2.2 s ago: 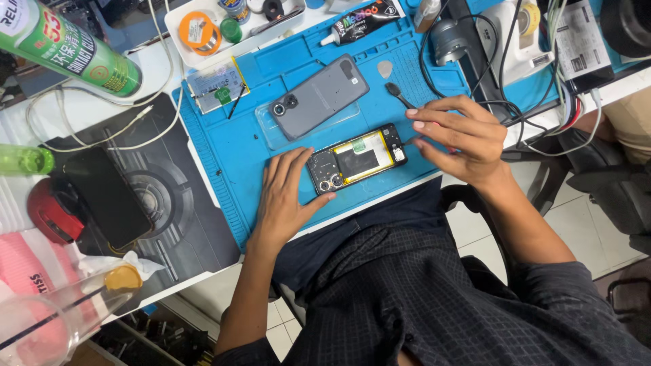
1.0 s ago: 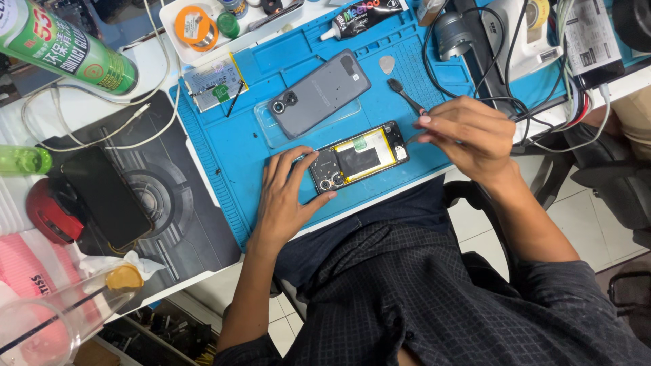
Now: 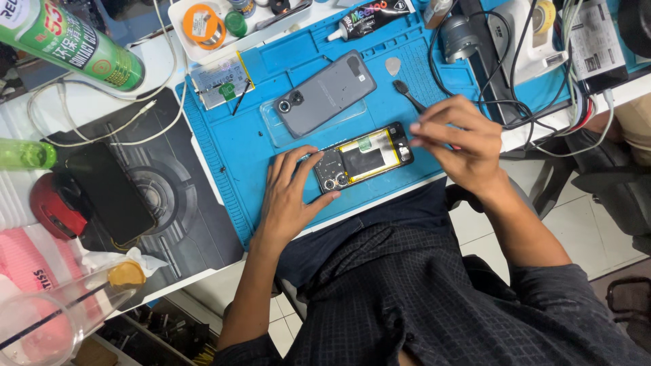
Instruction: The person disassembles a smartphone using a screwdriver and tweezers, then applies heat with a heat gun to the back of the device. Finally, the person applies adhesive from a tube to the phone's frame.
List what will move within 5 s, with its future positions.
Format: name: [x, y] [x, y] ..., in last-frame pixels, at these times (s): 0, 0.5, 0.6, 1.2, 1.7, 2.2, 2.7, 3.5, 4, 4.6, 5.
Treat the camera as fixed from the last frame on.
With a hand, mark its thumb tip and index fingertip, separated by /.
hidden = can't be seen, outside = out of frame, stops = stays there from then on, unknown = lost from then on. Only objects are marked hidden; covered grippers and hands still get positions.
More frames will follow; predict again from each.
gray precision screwdriver with red cap: [439, 141] [436, 125] [437, 130] [379, 95] [374, 97] [374, 95] [376, 94] [443, 115] [456, 119] [466, 130] [463, 139]
left hand: [339, 197]/[321, 154] [339, 197]/[321, 154] [339, 195]/[321, 154] [337, 195]/[320, 154] [338, 195]/[320, 155] [338, 196]/[320, 155] [338, 195]/[321, 155] [384, 165]/[377, 141] [402, 155]/[398, 148] [400, 154]/[405, 143] [404, 152]/[406, 142]
right hand: [411, 140]/[411, 123] [421, 131]/[422, 110] [418, 130]/[424, 111] [393, 90]/[405, 80] [378, 88]/[389, 77] [376, 87]/[389, 75] [378, 85]/[390, 74] [450, 106]/[468, 80] [470, 107]/[492, 90] [480, 124]/[512, 104] [468, 139]/[505, 120]

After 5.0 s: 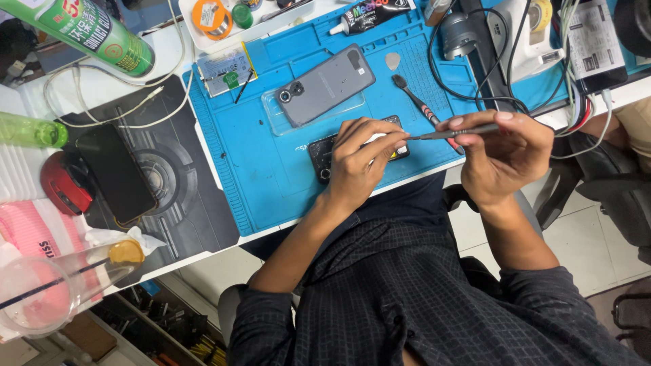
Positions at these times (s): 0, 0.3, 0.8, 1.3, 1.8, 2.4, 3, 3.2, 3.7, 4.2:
gray precision screwdriver with red cap: [460, 131] [441, 128] [421, 127] [414, 129] [413, 118] [419, 115] [403, 120] [407, 120] [407, 123] [420, 113]
left hand: [402, 145]/[404, 134] [398, 147]/[406, 136] [378, 150]/[399, 137] [382, 149]/[399, 138] [387, 150]/[389, 129] [357, 181]/[345, 137] [328, 99]/[336, 87] [326, 98]/[337, 88] [344, 93]/[340, 88] [380, 132]/[377, 126]
right hand: [466, 131]/[503, 113] [443, 124]/[464, 106] [417, 125]/[427, 106] [407, 134]/[412, 116] [405, 129]/[413, 108] [407, 124]/[404, 111] [394, 121]/[394, 105] [404, 117]/[402, 99] [399, 132]/[397, 110] [422, 108]/[435, 88]

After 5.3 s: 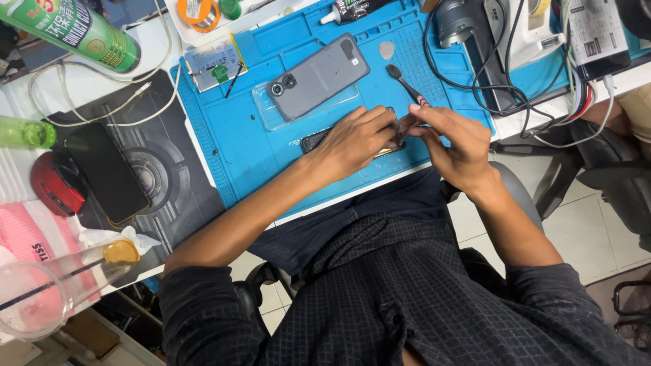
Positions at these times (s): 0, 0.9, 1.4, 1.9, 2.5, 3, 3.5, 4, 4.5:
gray precision screwdriver with red cap: [417, 124] [454, 124] [456, 123] [454, 118] [418, 125] [419, 132] [420, 128] [425, 134] [418, 133]
left hand: [390, 146]/[390, 141] [399, 130]/[397, 126] [400, 132]/[399, 129] [397, 132]/[407, 121] [381, 115]/[391, 109] [381, 129]/[389, 110] [350, 185]/[343, 118] [334, 180]/[315, 125] [336, 179]/[318, 128]
right hand: [416, 125]/[413, 103] [473, 121]/[506, 110] [446, 123]/[496, 110] [443, 119]/[490, 96] [408, 135]/[422, 97] [412, 136]/[411, 118] [407, 143]/[412, 120] [400, 147]/[409, 125] [412, 136]/[405, 117]

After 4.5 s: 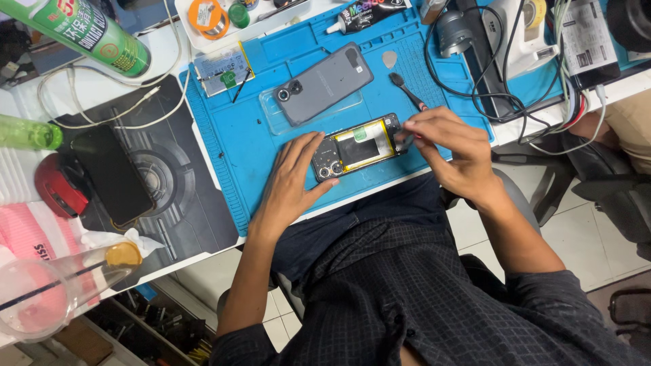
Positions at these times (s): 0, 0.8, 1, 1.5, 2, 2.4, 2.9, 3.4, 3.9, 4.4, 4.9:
left hand: [337, 183]/[321, 133] [196, 141]/[153, 118] [138, 155]/[60, 151] [174, 145]/[84, 132] [382, 176]/[375, 125] [384, 171]/[385, 123] [383, 169]/[379, 122] [384, 167]/[376, 120] [340, 107]/[341, 88] [340, 82]/[339, 76] [367, 98]/[360, 92]
right hand: [412, 141]/[406, 121] [410, 140]/[413, 122] [409, 147]/[411, 126] [409, 145]/[409, 129] [405, 151]/[410, 131] [428, 142]/[413, 125] [414, 142]/[417, 127] [402, 156]/[407, 136] [403, 143]/[403, 129] [401, 146]/[400, 132] [405, 144]/[405, 130]

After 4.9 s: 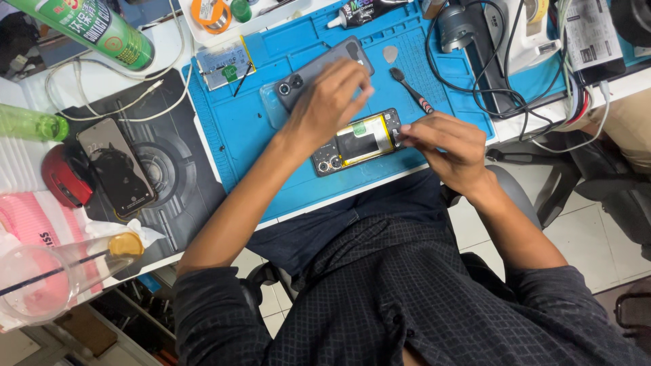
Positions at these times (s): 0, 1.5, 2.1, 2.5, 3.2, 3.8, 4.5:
gray precision screwdriver with red cap: [418, 137] [445, 114] [441, 112] [434, 120] [428, 126] stops
left hand: [369, 93]/[362, 87] [403, 126]/[393, 102] [401, 128]/[400, 89] [403, 133]/[400, 95] [403, 140]/[413, 115] [402, 142]/[415, 117] [339, 68]/[343, 54]
right hand: [407, 139]/[407, 125] [459, 104]/[476, 85] [458, 98]/[476, 79] [432, 117]/[449, 93] [425, 125]/[431, 103] [418, 133]/[422, 113] [410, 144]/[412, 120]

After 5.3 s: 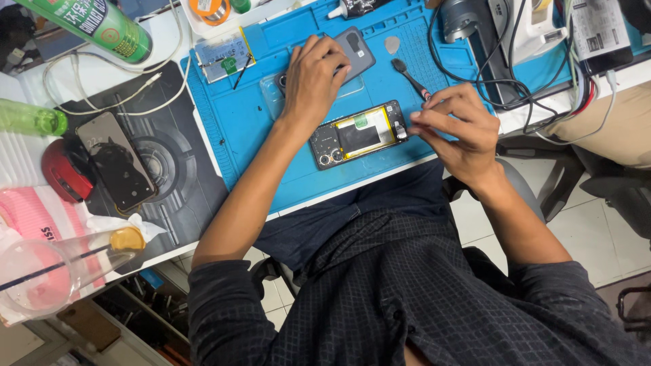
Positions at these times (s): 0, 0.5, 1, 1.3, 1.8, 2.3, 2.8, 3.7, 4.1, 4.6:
left hand: [348, 70]/[346, 64] [343, 58]/[339, 56] [336, 91]/[330, 86] [320, 127]/[308, 120] [312, 138]/[306, 134] [306, 132]/[298, 135] [311, 136]/[306, 133] [317, 138]/[310, 135] stops
right hand: [405, 129]/[411, 112] [407, 142]/[415, 116] [408, 136]/[416, 105] [414, 126]/[423, 102] [439, 117]/[426, 97] [420, 114]/[424, 100] [416, 123]/[424, 102] [431, 117]/[428, 100] [417, 121]/[425, 102] [418, 130]/[413, 113]

